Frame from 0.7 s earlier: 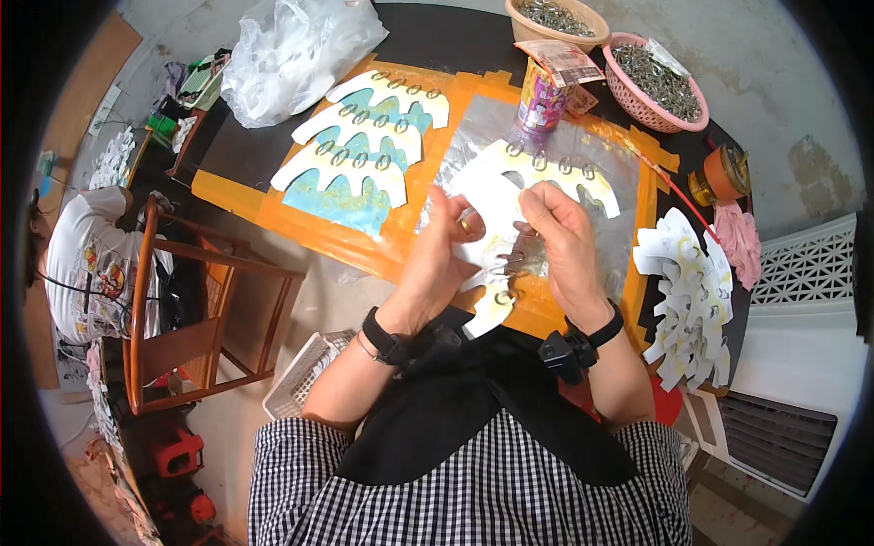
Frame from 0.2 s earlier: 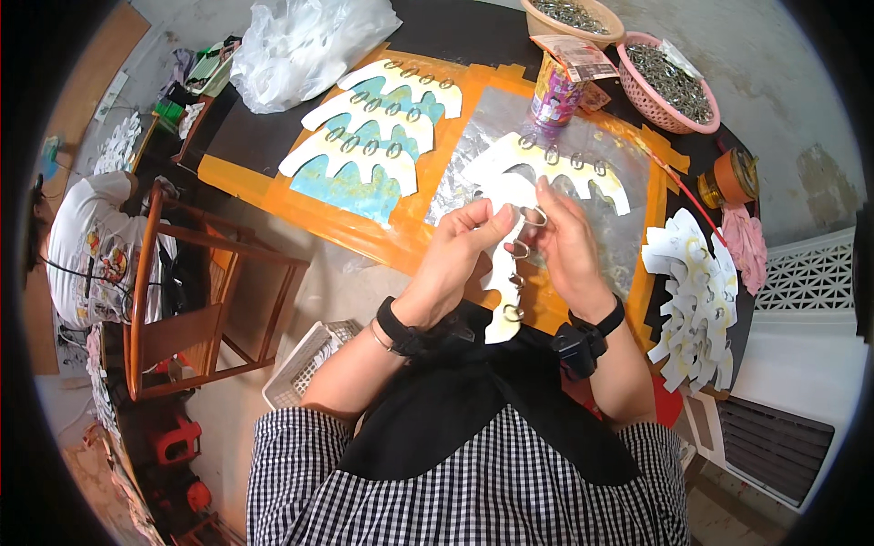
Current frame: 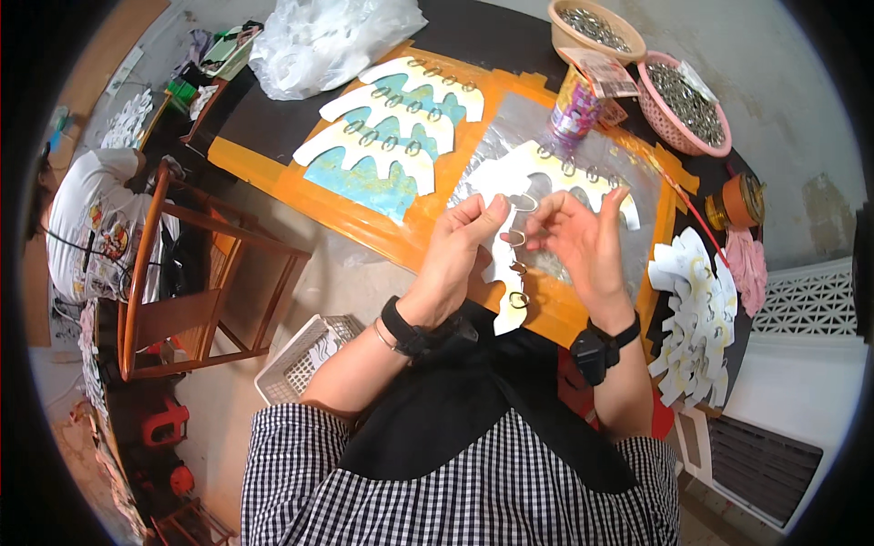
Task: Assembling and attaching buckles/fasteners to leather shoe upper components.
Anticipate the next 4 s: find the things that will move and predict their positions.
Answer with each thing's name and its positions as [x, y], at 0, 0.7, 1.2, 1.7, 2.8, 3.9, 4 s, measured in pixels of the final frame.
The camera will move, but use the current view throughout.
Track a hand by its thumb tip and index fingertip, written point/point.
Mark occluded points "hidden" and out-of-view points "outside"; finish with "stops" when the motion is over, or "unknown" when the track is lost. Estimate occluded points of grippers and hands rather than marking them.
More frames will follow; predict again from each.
white scalloped leather shoe upper piece with metal rings: [501, 246] [478, 237] [466, 223] [469, 230] [442, 221] [476, 228] [476, 229]
left hand: [505, 204]/[515, 219] [471, 208]/[476, 209] [481, 233]/[474, 212] [474, 222]/[488, 219] [444, 214]/[464, 224] [485, 230]/[482, 216] [484, 231]/[482, 216]
right hand: [600, 191]/[536, 224] [507, 211]/[494, 239] [502, 237]/[502, 225] [507, 238]/[510, 221] [479, 231]/[487, 226] [511, 233]/[517, 224] [511, 232]/[517, 222]

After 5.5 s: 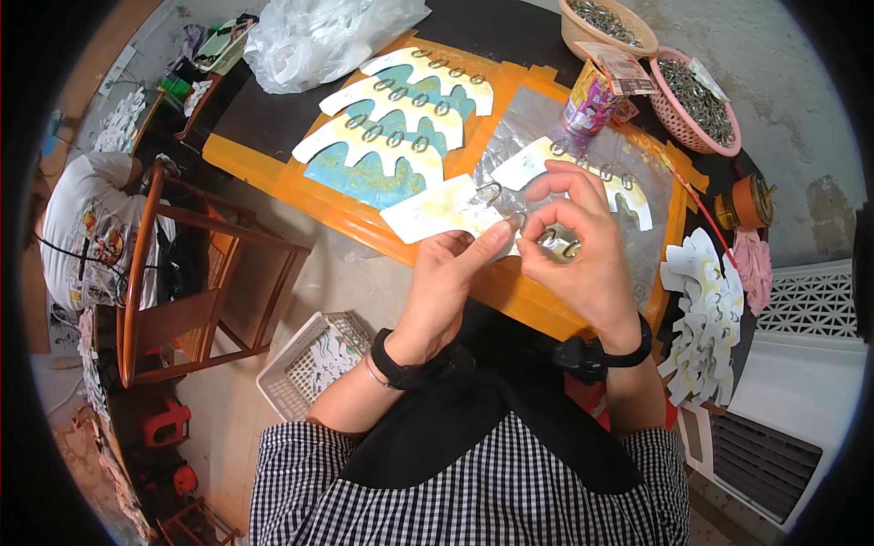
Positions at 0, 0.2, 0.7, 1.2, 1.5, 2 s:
white scalloped leather shoe upper piece with metal rings: [489, 225] [486, 225] [475, 223] [485, 228] [522, 240] [551, 240]
left hand: [499, 223]/[510, 219] [494, 222]/[505, 220] [489, 226]/[489, 209] [500, 238]/[495, 212] [523, 229]/[521, 225] [555, 271]/[540, 239]
right hand: [527, 242]/[541, 237] [531, 237]/[539, 232] [518, 242]/[531, 233] [524, 250]/[545, 228] [545, 262]/[572, 236] [577, 264]/[598, 245]

